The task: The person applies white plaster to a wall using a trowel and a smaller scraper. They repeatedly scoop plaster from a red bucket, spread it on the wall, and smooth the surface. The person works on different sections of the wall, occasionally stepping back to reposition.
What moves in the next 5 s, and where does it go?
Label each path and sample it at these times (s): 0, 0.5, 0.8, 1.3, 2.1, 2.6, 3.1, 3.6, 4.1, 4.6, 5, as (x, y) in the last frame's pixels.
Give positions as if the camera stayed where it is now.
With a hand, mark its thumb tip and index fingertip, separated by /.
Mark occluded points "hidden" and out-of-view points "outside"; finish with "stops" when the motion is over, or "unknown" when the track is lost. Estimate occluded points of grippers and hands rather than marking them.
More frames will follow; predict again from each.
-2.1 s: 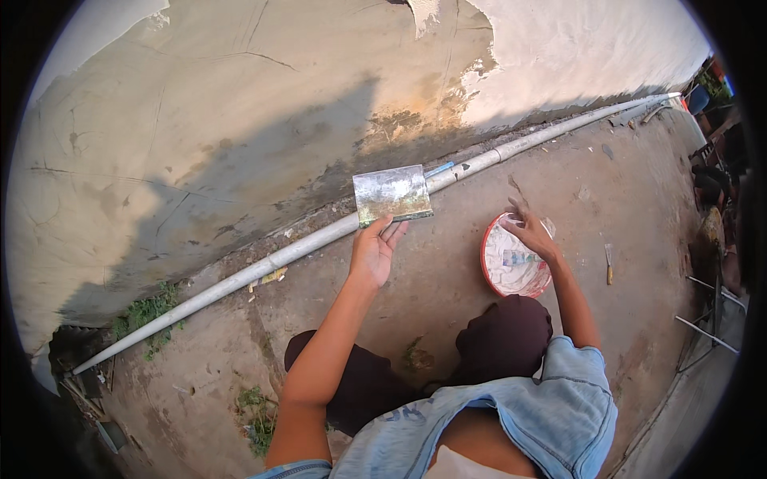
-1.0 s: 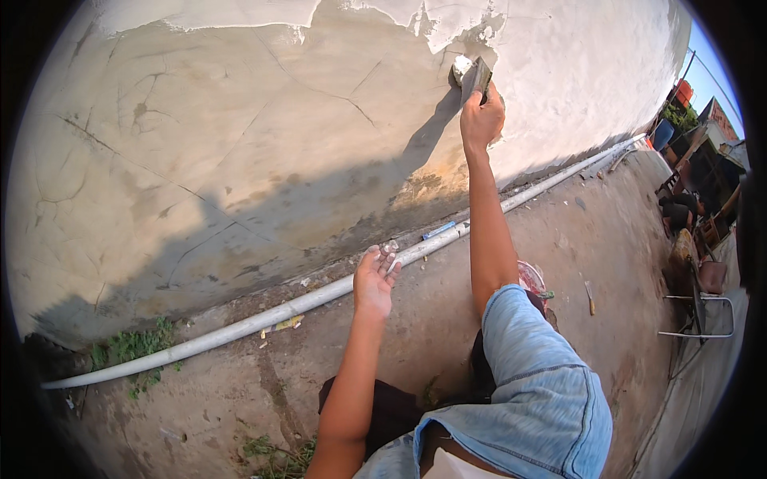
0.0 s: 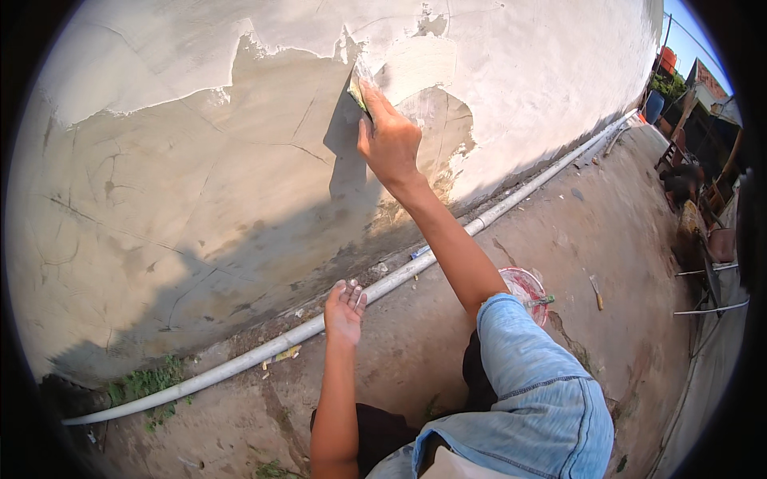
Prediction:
flat rectangular metal trowel: (360, 81) (399, 76) (463, 40) (462, 34) (491, 45) (351, 162) (454, 90) (495, 94) (350, 185) (468, 118) (424, 164)
left hand: (340, 284)/(341, 282) (346, 281)/(346, 279) (348, 280)/(349, 279) (351, 280)/(351, 278) (350, 280)/(349, 278) (350, 279)/(351, 278) (350, 282)/(349, 281) (353, 280)/(353, 278) (356, 278)/(356, 277) (347, 287)/(346, 285) (355, 284)/(354, 283)
right hand: (375, 107)/(377, 77) (402, 103)/(401, 76) (457, 64)/(460, 41) (464, 53)/(459, 30) (495, 59)/(495, 44) (379, 172)/(373, 150) (446, 109)/(458, 87) (491, 113)/(494, 95) (373, 195)/(357, 173) (462, 140)/(470, 115) (436, 179)/(437, 158)

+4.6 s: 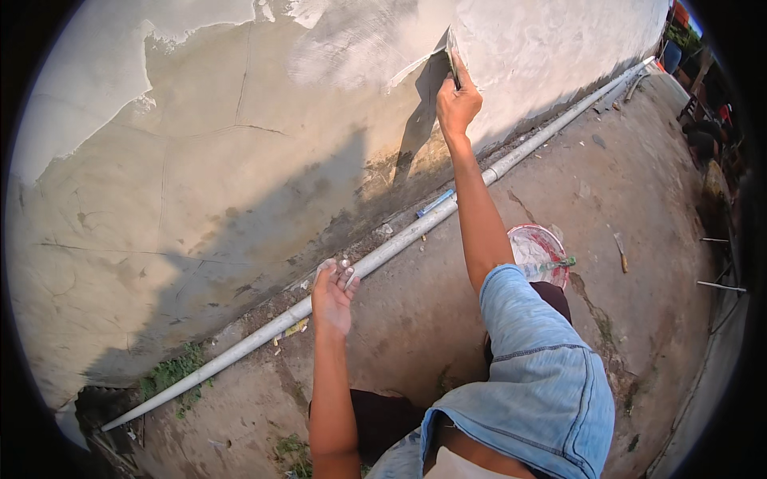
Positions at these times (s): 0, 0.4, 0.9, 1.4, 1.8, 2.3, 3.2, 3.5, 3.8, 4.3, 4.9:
flat rectangular metal trowel: (453, 57) (404, 116) (359, 127) (478, 64) (331, 166) (457, 88) (462, 88) (327, 170) (473, 114) (451, 113) (420, 73)
right hand: (449, 83)/(454, 54) (421, 132)/(417, 108) (361, 154)/(358, 122) (475, 81)/(479, 64) (357, 175)/(330, 161) (442, 107)/(457, 84) (450, 103)/(462, 85) (346, 187)/(325, 165) (461, 135)/(472, 113) (449, 137)/(460, 115) (406, 103)/(417, 70)

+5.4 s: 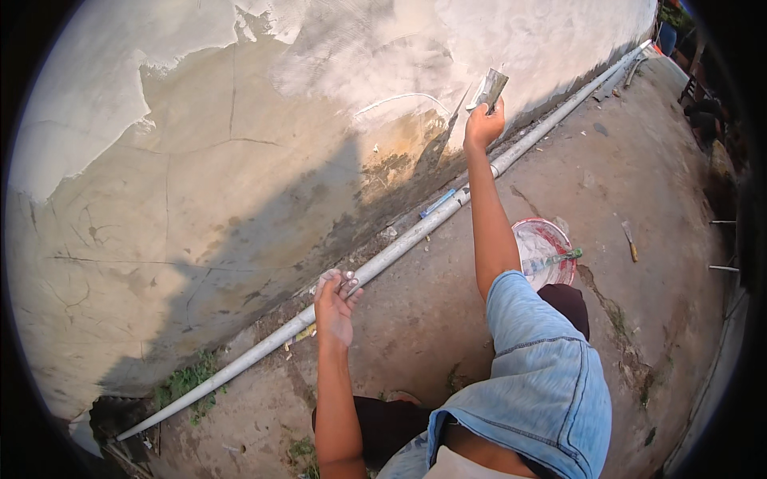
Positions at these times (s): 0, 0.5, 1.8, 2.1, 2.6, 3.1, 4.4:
flat rectangular metal trowel: (488, 91) (308, 88) (438, 133) (409, 138) (459, 135) (304, 216) (416, 153)
left hand: (333, 276)/(335, 274) (335, 274)/(336, 272) (326, 284)/(325, 281) (328, 285)/(329, 282) (319, 295)/(320, 292) (316, 295)/(317, 292) (340, 278)/(341, 276)
right hand: (478, 106)/(488, 92) (321, 127)/(309, 94) (427, 160)/(438, 136) (392, 159)/(404, 135) (450, 154)/(463, 136) (322, 237)/(316, 208) (424, 164)/(437, 141)

